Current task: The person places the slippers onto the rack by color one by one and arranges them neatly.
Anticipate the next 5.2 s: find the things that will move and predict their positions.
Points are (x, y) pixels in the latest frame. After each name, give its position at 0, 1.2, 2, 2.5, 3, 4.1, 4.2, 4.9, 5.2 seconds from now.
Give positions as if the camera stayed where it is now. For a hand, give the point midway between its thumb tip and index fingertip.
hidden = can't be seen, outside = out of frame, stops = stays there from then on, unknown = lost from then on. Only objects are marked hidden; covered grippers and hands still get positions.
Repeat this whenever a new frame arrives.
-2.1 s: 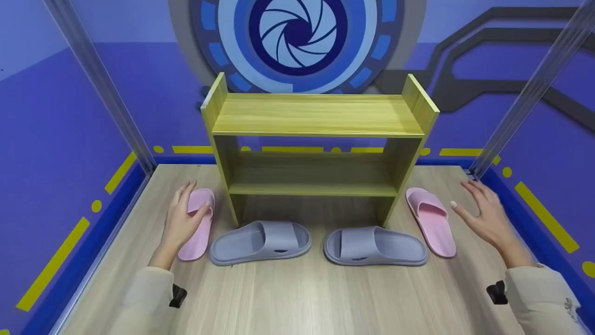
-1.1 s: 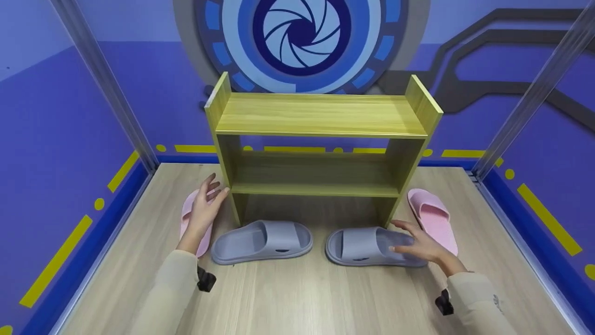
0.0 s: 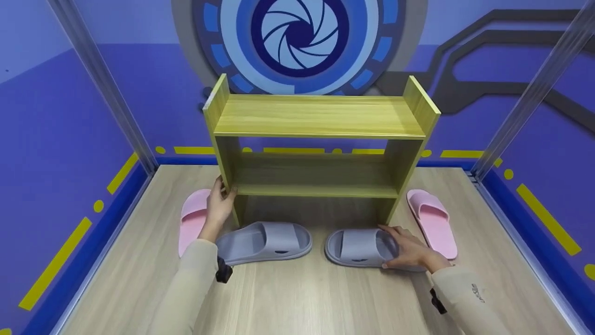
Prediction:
gray slipper: (377, 249) (372, 244) (363, 212) (357, 184) (357, 135) (363, 117) (364, 117) stops
right hand: (383, 248) (381, 242) (374, 212) (371, 184) (373, 135) (376, 112) (378, 115) (403, 140) (410, 146)

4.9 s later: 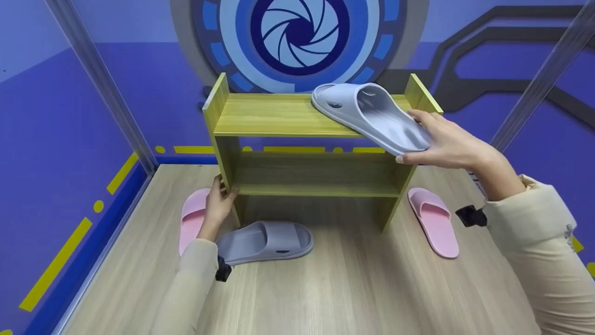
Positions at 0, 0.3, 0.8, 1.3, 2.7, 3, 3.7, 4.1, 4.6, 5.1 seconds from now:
gray slipper: (367, 115) (370, 117) (362, 113) (357, 111) (349, 109) stops
left hand: (236, 183) (236, 183) (236, 184) (236, 183) (236, 184) (236, 184) (236, 184) (236, 184) (236, 186) (236, 207)
right hand: (405, 139) (412, 145) (391, 143) (379, 143) (367, 139) (386, 125) (434, 138) (410, 163) (405, 168) (405, 168)

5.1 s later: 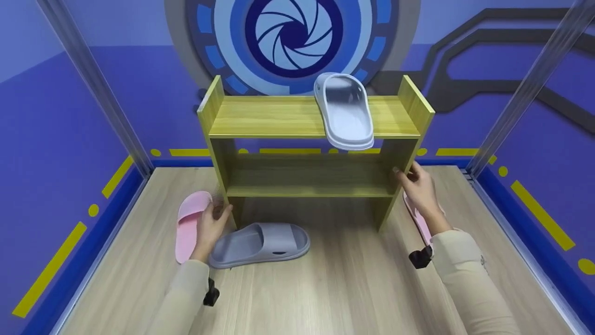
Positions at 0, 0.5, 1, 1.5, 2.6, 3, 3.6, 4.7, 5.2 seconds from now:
gray slipper: (258, 246) (258, 246) (259, 245) (260, 245) (264, 237) (266, 228) (259, 202) (257, 161) (253, 135)
left hand: (232, 209) (244, 237) (253, 246) (257, 248) (259, 237) (260, 228) (251, 202) (244, 161) (243, 138)

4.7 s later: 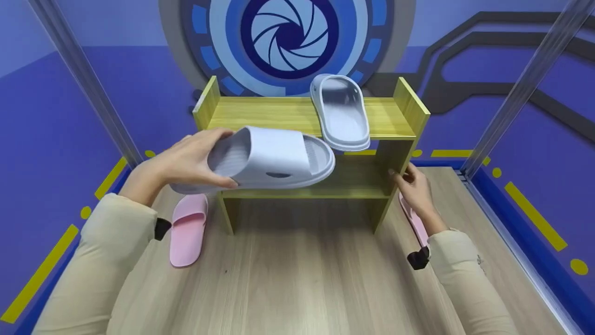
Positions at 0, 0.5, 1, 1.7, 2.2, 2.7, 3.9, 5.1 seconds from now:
gray slipper: (253, 162) (249, 136) (253, 126) (259, 123) (262, 120) (262, 121) (268, 121) (278, 114)
left hand: (240, 162) (239, 139) (246, 133) (254, 127) (258, 121) (241, 137) (251, 149) (273, 141)

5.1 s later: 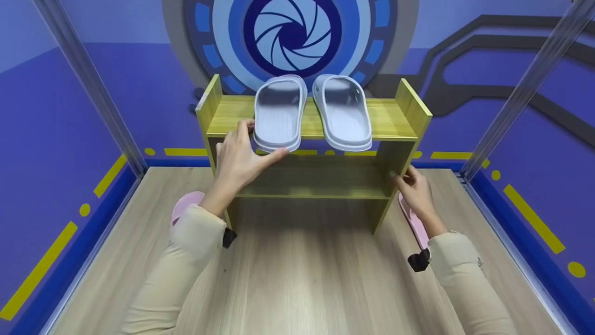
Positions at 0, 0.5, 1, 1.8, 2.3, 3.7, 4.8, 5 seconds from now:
left hand: (275, 140) (277, 139) (263, 131) (197, 194) (193, 233) (187, 248) (177, 257) (172, 258)

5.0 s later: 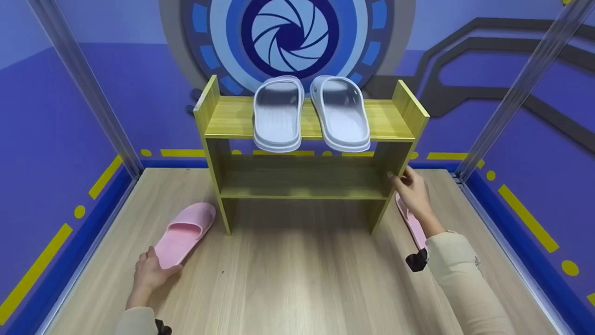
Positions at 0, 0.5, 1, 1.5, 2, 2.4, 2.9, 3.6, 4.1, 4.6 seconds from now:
pink slipper: (183, 237) (176, 250) (186, 261) (213, 245) (232, 228) (244, 212) (248, 194) (250, 193) (258, 191) (266, 187)
left hand: (169, 260) (155, 269) (160, 278) (184, 260) (204, 243) (217, 229) (233, 216) (233, 220) (248, 221) (258, 216)

